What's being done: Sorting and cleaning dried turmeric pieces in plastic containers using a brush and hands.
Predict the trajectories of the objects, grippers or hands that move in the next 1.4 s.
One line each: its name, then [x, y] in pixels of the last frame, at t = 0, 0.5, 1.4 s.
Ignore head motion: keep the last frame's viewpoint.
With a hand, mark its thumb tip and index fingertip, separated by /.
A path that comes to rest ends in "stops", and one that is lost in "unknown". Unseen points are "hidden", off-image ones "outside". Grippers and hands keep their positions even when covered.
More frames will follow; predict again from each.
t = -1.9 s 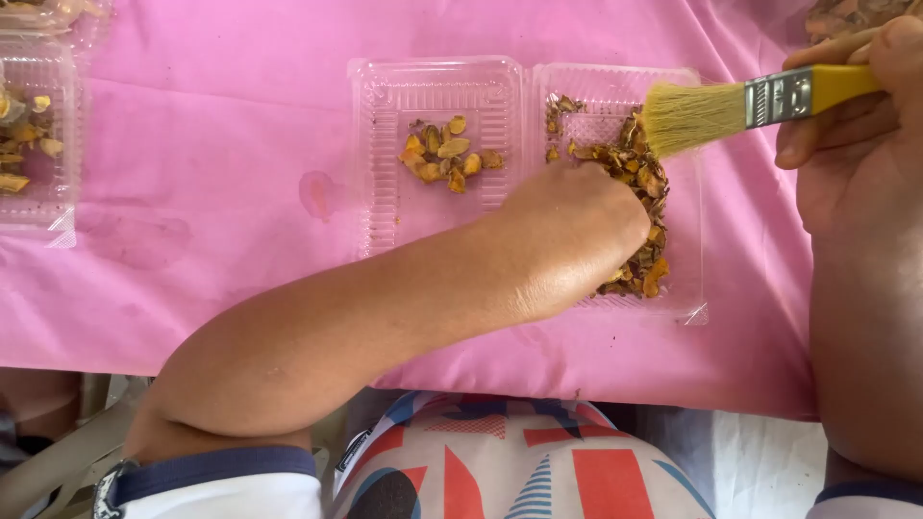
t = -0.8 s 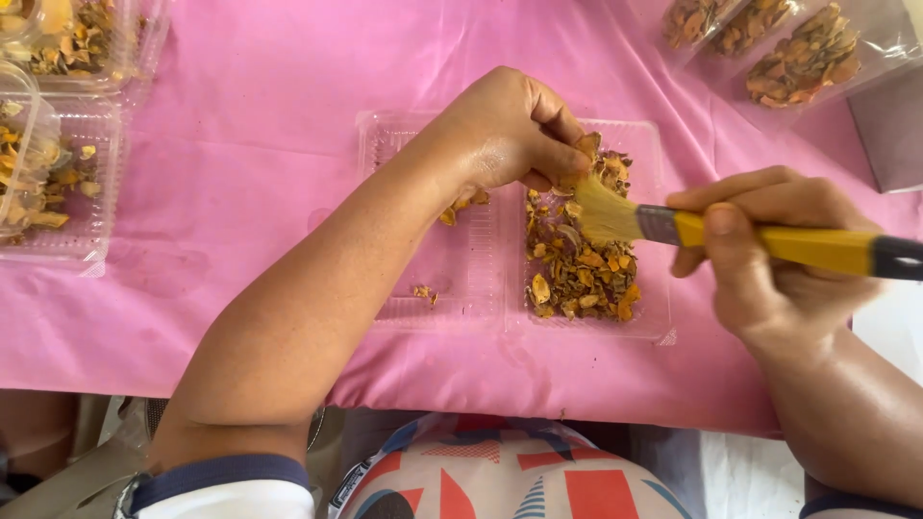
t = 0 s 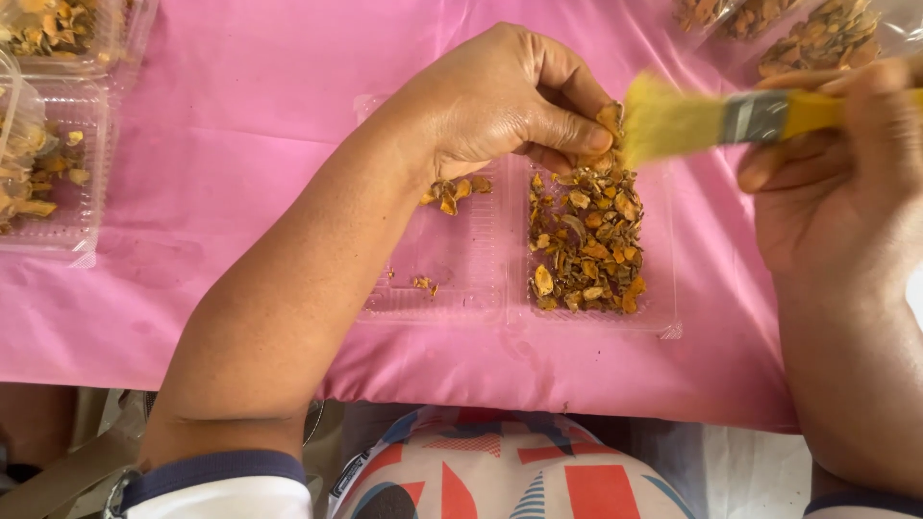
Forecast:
yellow-handled paintbrush: [815, 112] [782, 124] [814, 99]
left hand: [610, 146]/[613, 126] [415, 148]/[445, 146] [587, 213]/[601, 229]
right hand: [871, 70]/[832, 98] [798, 82]/[785, 109] [846, 54]/[844, 68]

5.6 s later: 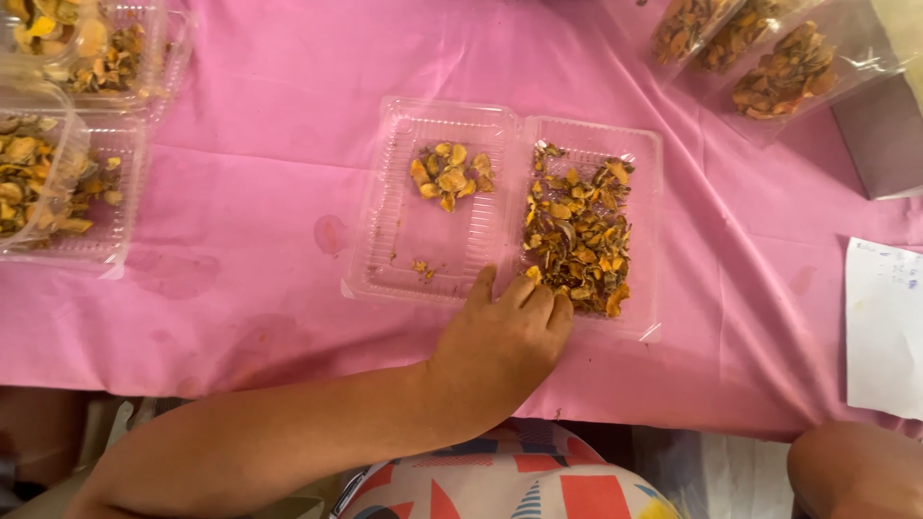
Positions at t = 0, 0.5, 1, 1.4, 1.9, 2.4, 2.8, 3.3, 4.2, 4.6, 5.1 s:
yellow-handled paintbrush: hidden hidden [647, 491] [746, 179] [720, 143] [732, 153] [701, 180] [734, 177] [750, 154] [707, 155] [698, 158]
dried turmeric slice: hidden hidden hidden hidden hidden hidden [562, 187] [563, 186] [450, 175] hidden hidden
left hand: [532, 315]/[551, 308] [532, 319]/[545, 318] [535, 327]/[547, 326] [538, 327]/[563, 318] [591, 203]/[590, 221] [571, 189]/[582, 206] [560, 186]/[575, 187] [567, 176]/[570, 171] [449, 164]/[449, 182] [496, 206]/[503, 224] [538, 242]/[551, 255]

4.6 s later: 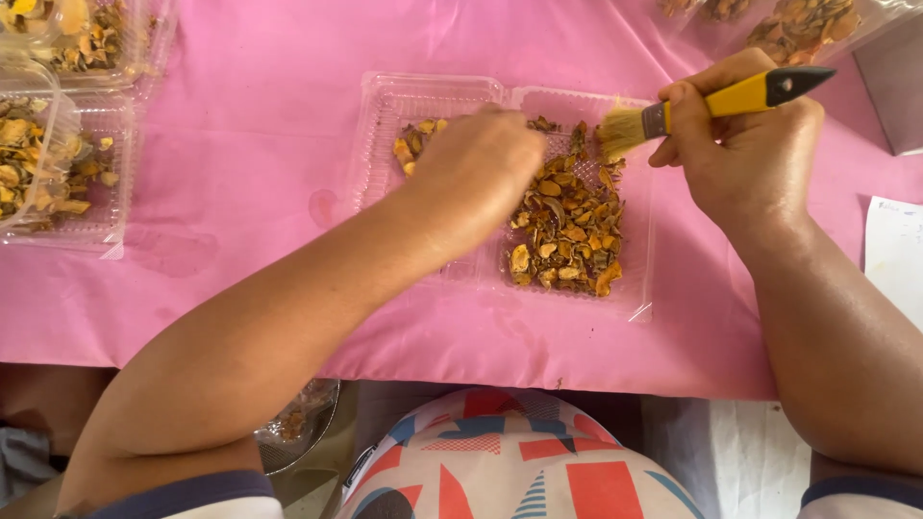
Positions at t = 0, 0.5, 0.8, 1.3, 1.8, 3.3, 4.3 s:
yellow-handled paintbrush: [707, 107] [697, 111] [698, 107] [696, 110] [799, 116] [738, 122] [841, 74]
left hand: [488, 175]/[495, 192] [531, 210]/[545, 223] [524, 214]/[545, 216] [542, 198]/[553, 203] [586, 175]/[613, 142] [577, 148]/[587, 120] [570, 166]/[582, 143]
right hand: [678, 86]/[689, 99] [673, 89]/[680, 104] [673, 86]/[683, 101] [670, 88]/[677, 103] [798, 72]/[800, 86] [707, 88]/[712, 117] [870, 28]/[865, 39]

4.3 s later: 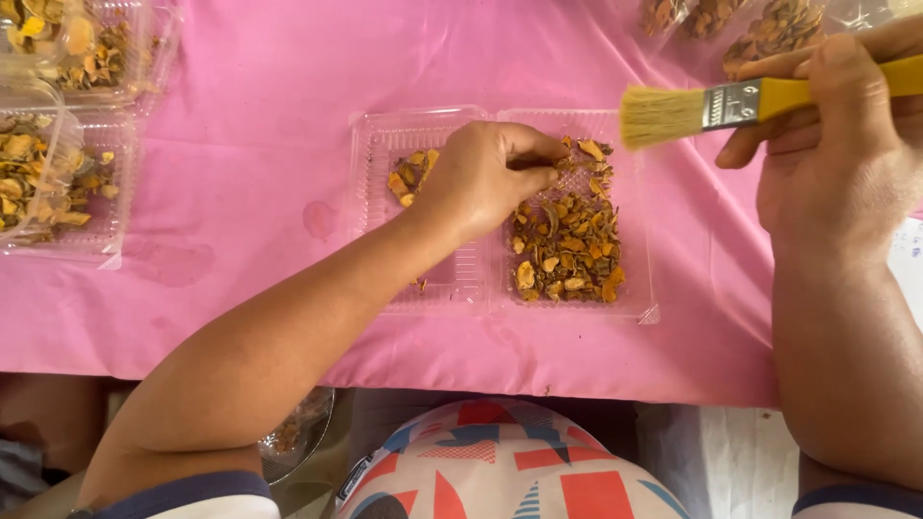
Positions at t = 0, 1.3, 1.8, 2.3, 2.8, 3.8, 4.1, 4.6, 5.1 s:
yellow-handled paintbrush: [808, 91] [731, 104] [714, 113] [707, 114] [692, 121] [696, 119] [703, 116] [756, 107] [763, 99]
open clear clamshell container of turmeric: [499, 212] [499, 212] [499, 212] [536, 204] [513, 213] stops
dried turmeric slice: [564, 163] [423, 160] hidden hidden hidden hidden hidden hidden hidden
left hand: [557, 178]/[568, 156] [381, 184]/[415, 185] [483, 185]/[498, 220] [563, 228]/[571, 238] [562, 218]/[576, 220] [569, 187]/[572, 207] [553, 198]/[555, 205] [555, 172]/[570, 173] [566, 171]/[560, 162]
right hand: [831, 49]/[829, 59] [716, 72]/[726, 92] [687, 89]/[700, 111] [680, 88]/[693, 106] [665, 100]/[679, 113] [668, 97]/[684, 111] [676, 95]/[693, 108] [729, 70]/[737, 92] [753, 63]/[771, 75]

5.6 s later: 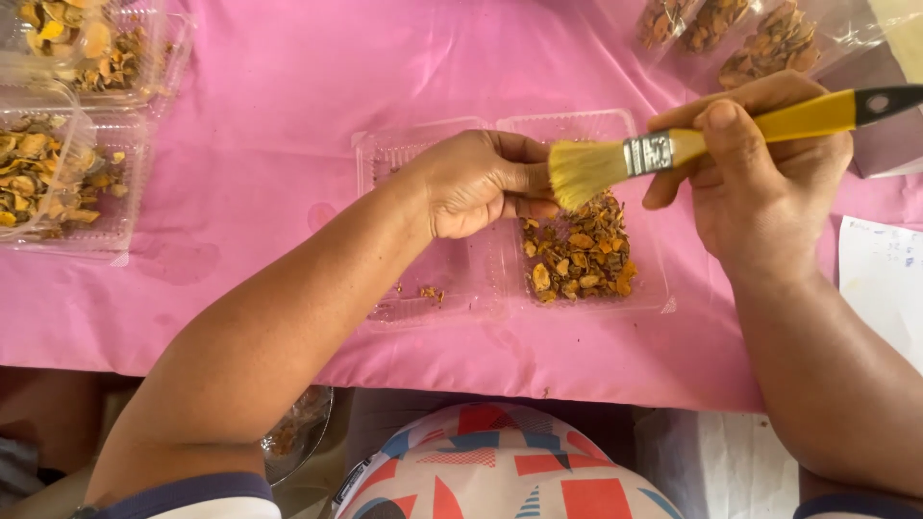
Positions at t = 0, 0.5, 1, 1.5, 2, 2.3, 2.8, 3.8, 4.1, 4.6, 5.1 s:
yellow-handled paintbrush: [728, 138] [786, 127] [728, 141] [588, 442] [532, 383] [606, 141] [588, 132] [637, 123] [673, 98] stops
open clear clamshell container of turmeric: [508, 218] [508, 218] [508, 218] [508, 218] [508, 218] [508, 218] [508, 218] [515, 192] stops
dried turmeric slice: [563, 166] [568, 165] [513, 147] [446, 186] [422, 185] hidden hidden hidden hidden hidden hidden
left hand: [555, 178]/[561, 165] [551, 170]/[559, 164] [498, 152]/[512, 148] [435, 199]/[444, 183] [397, 195]/[412, 193] [389, 198]/[406, 204] [483, 240]/[490, 230] [504, 262]/[523, 260] [588, 239]/[583, 254] [581, 218]/[574, 230] [582, 203]/[570, 199]
right hand: [715, 111]/[721, 116] [795, 96]/[802, 100] [701, 110]/[701, 120] [549, 442]/[536, 457] [505, 396]/[513, 376] [559, 146]/[564, 143] [556, 128]/[586, 154] [599, 118]/[613, 130] [634, 81]/[660, 100] [633, 81]/[654, 100] [635, 81]/[653, 104]

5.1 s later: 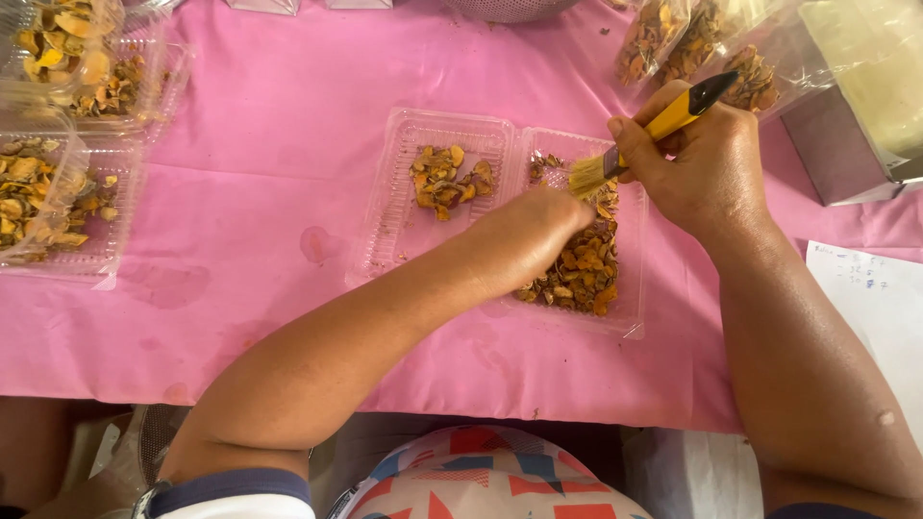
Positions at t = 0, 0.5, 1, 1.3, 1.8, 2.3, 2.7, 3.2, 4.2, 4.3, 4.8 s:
yellow-handled paintbrush: [646, 136] [647, 135] [653, 135] [711, 119] [727, 156] [730, 160] [736, 143] [710, 136] [736, 113] [743, 111] [718, 120]
dried turmeric slice: hidden hidden hidden [562, 189] [564, 185] [563, 183] [562, 180] [561, 176] [551, 146] [499, 165] hidden
left hand: [569, 231]/[558, 227] [570, 284]/[560, 262] [552, 243]/[553, 234] [544, 205]/[588, 173] [562, 189]/[563, 155] [562, 180]/[561, 154] [559, 178]/[559, 153] [557, 170]/[557, 135] [542, 151]/[551, 112] [508, 159]/[519, 134] [430, 162]/[439, 167]
right hand: [617, 119]/[634, 140] [618, 116]/[630, 138] [623, 117]/[639, 141] [670, 98]/[675, 111] [696, 119]/[691, 135] [710, 126]/[713, 141] [726, 111]/[727, 122] [687, 110]/[683, 130] [735, 72]/[732, 96] [742, 68]/[742, 97] [711, 83]/[716, 107]

